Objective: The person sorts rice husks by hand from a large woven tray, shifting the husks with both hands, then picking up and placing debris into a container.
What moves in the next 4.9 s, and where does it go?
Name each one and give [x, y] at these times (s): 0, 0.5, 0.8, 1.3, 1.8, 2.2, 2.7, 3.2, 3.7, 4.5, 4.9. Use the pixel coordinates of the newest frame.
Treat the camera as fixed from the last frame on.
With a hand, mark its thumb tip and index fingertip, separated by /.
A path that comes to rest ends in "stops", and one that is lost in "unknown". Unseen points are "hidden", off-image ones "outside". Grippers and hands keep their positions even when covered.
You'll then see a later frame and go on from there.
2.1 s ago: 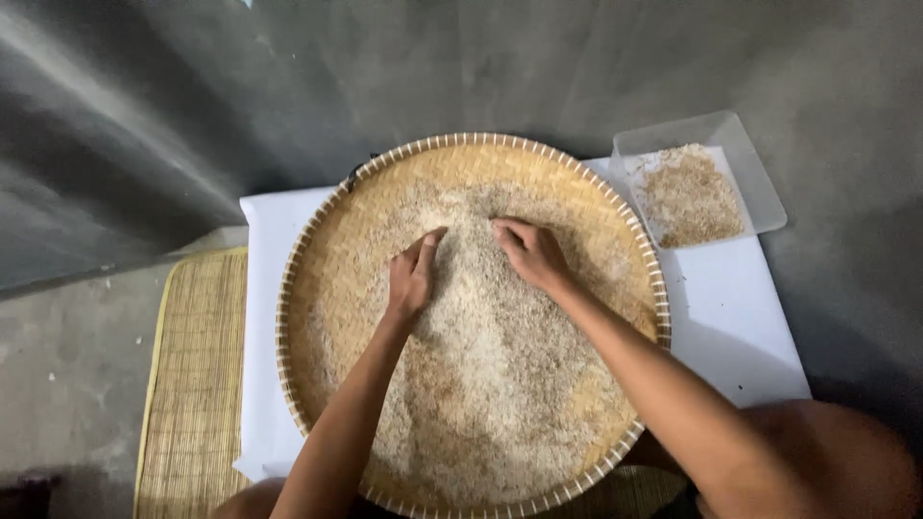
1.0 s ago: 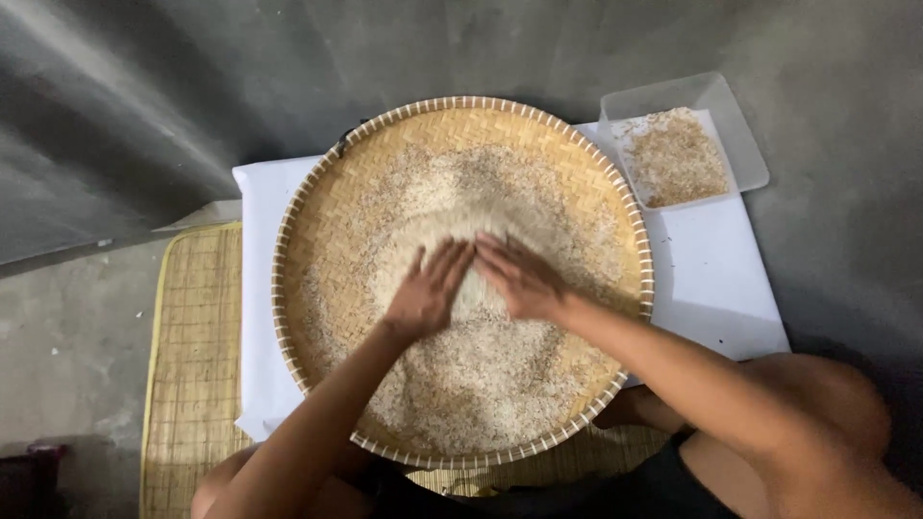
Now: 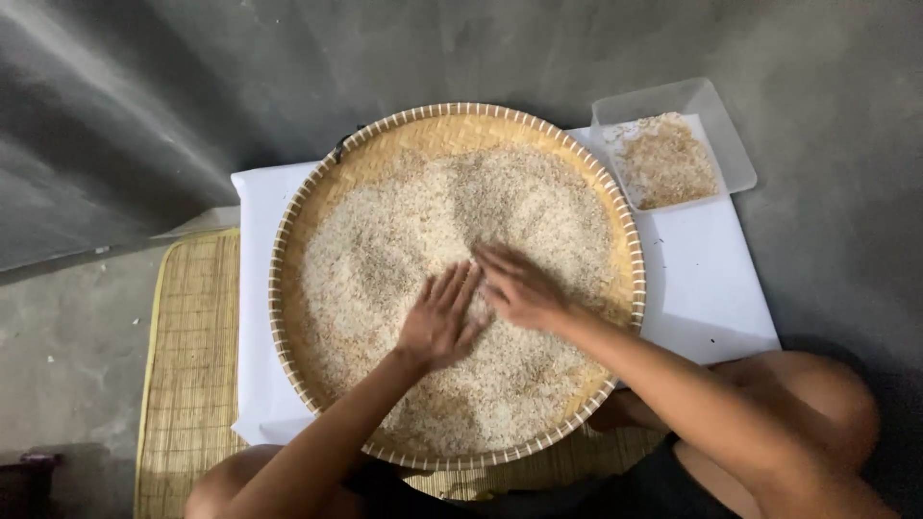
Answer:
pile of rice grains with husks: [461, 288] [466, 281] [464, 291] [463, 286] [462, 279] [461, 285] [458, 287] [455, 269] stops
left hand: [490, 315]/[480, 265] [448, 317]/[445, 271] [478, 371]/[480, 317] [456, 350]/[449, 295] [472, 413]/[477, 370] [416, 340]/[410, 341] [383, 269]/[368, 249] [457, 281]/[459, 278] [441, 251]/[446, 251] [441, 293]/[439, 295] [424, 315]/[425, 304]
right hand: [481, 282]/[470, 250] [513, 286]/[494, 250] [498, 342]/[481, 301] [514, 326]/[499, 282] [529, 380]/[506, 356] [550, 305]/[561, 302] [539, 242]/[541, 216] [491, 279]/[483, 280] [478, 279]/[474, 276] [502, 269]/[488, 266] [514, 262]/[499, 259]

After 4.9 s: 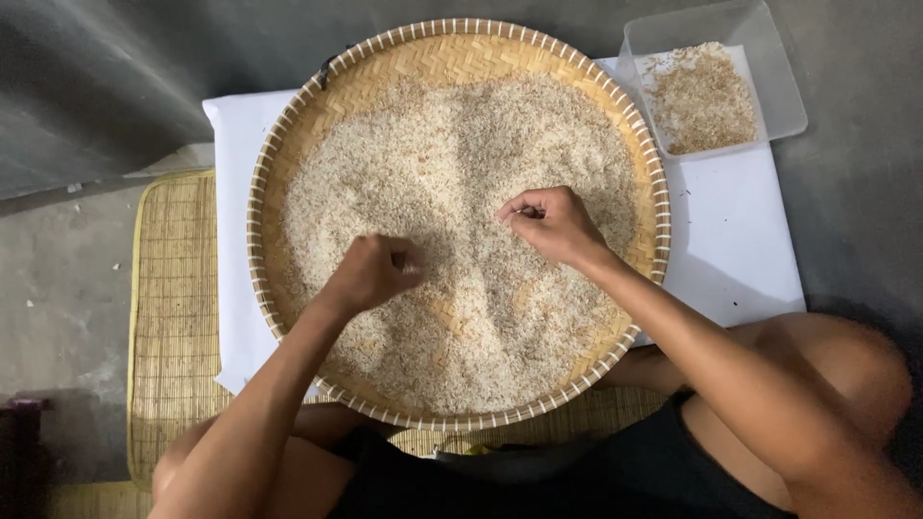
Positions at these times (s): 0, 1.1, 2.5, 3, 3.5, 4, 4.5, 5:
left hand: [419, 279]/[420, 268] [417, 231]/[428, 227] [420, 227]/[431, 222] [420, 228]/[433, 223] [415, 284]/[418, 279] [427, 293]/[423, 290] [406, 242]/[410, 244] [446, 283]/[449, 275]
right hand: [518, 225]/[502, 221] [558, 230]/[553, 232] [514, 268]/[508, 262] [532, 243]/[521, 239] [518, 251]/[512, 248] [515, 245]/[506, 239] [496, 269]/[498, 269] [507, 239]/[495, 239]

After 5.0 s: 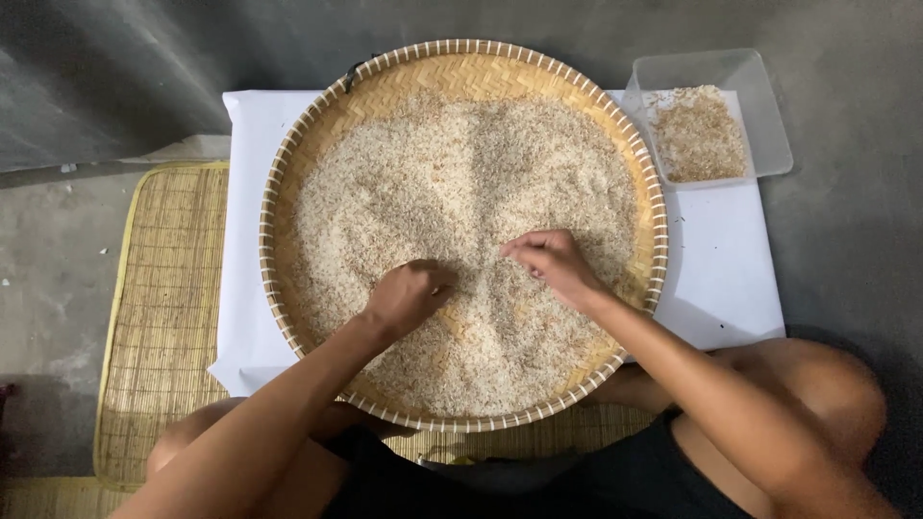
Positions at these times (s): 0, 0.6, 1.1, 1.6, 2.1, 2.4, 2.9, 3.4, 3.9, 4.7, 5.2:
left hand: [449, 292]/[453, 285] [436, 286]/[437, 290] [431, 308]/[432, 309] [433, 266]/[443, 266] [439, 260]/[450, 260] [428, 247]/[443, 245] [444, 272]/[444, 270] [441, 295]/[442, 295] [419, 297]/[418, 292] [432, 298]/[432, 296] [422, 313]/[422, 316]
right hand: [514, 253]/[502, 253] [508, 250]/[499, 251] [515, 269]/[500, 266] [514, 266]/[508, 267] [511, 292]/[513, 288] [546, 250]/[539, 248] [499, 266]/[493, 266] [526, 252]/[509, 241] stops

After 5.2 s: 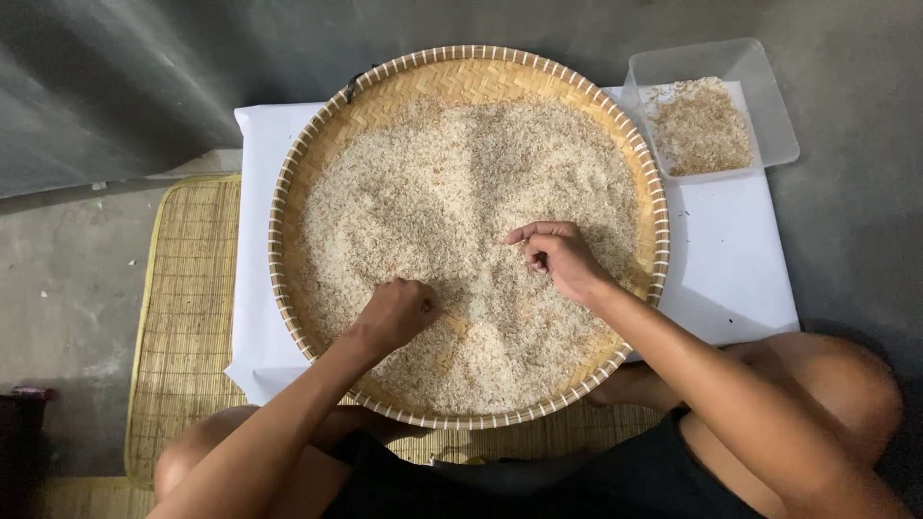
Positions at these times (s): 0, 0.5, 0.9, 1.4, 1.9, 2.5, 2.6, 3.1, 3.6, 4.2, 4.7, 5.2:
left hand: [427, 313]/[428, 316] [422, 286]/[433, 284] [446, 301]/[452, 296] [447, 301]/[452, 296] [456, 294]/[459, 298] [465, 284]/[466, 273] [465, 280]/[468, 274] [438, 271]/[442, 273] [455, 298]/[460, 293] [431, 268]/[433, 257] [442, 272]/[443, 271] [431, 309]/[435, 301]
right hand: [528, 250]/[508, 235] [528, 250]/[508, 238] [518, 258]/[496, 250] [481, 292]/[475, 293] [508, 272]/[498, 269] [538, 241]/[528, 228] [536, 242]/[524, 227] [535, 244]/[522, 228] stops

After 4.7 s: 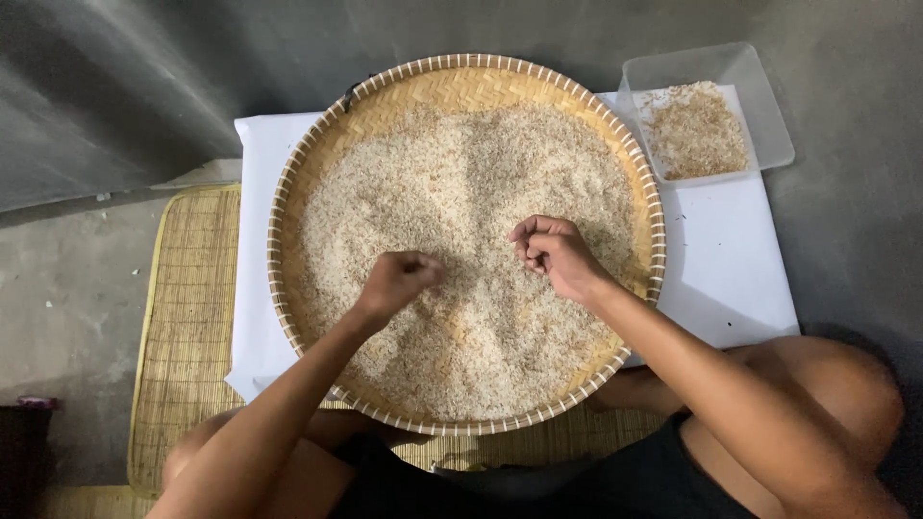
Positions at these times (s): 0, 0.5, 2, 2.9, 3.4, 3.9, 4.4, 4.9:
left hand: [441, 277]/[442, 276] [431, 314]/[435, 306] [437, 260]/[446, 257] [435, 254]/[447, 253] [436, 258]/[447, 256] [433, 263]/[446, 256] [453, 294]/[452, 293] [456, 304]/[457, 301]
right hand: [527, 250]/[513, 234] [528, 249]/[514, 232] [520, 266]/[519, 269] [533, 247]/[523, 243] [517, 265]/[510, 265] [495, 281]/[493, 276] [534, 268]/[525, 260] [519, 273]/[505, 275]

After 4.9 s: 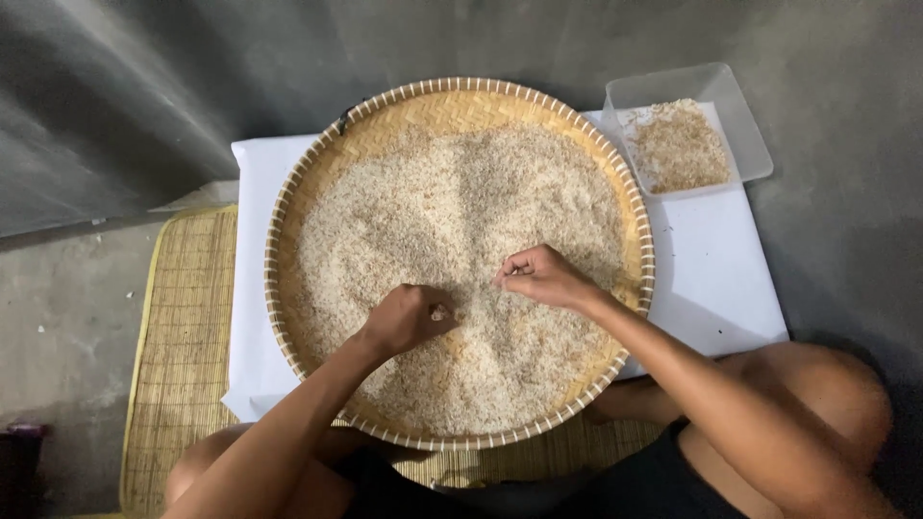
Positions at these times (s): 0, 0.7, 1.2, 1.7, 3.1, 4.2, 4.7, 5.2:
left hand: [452, 316]/[452, 313] [421, 272]/[423, 277] [455, 284]/[455, 280] [437, 262]/[448, 267] [444, 315]/[444, 312] [425, 295]/[430, 295] [482, 178]/[491, 199] [679, 66]/[655, 70]
right hand: [514, 285]/[500, 287] [501, 303]/[495, 299] [523, 263]/[504, 257] [502, 286]/[495, 277] [537, 243]/[521, 231] [494, 266]/[487, 275] [596, 160]/[605, 169] [720, 57]/[699, 57]

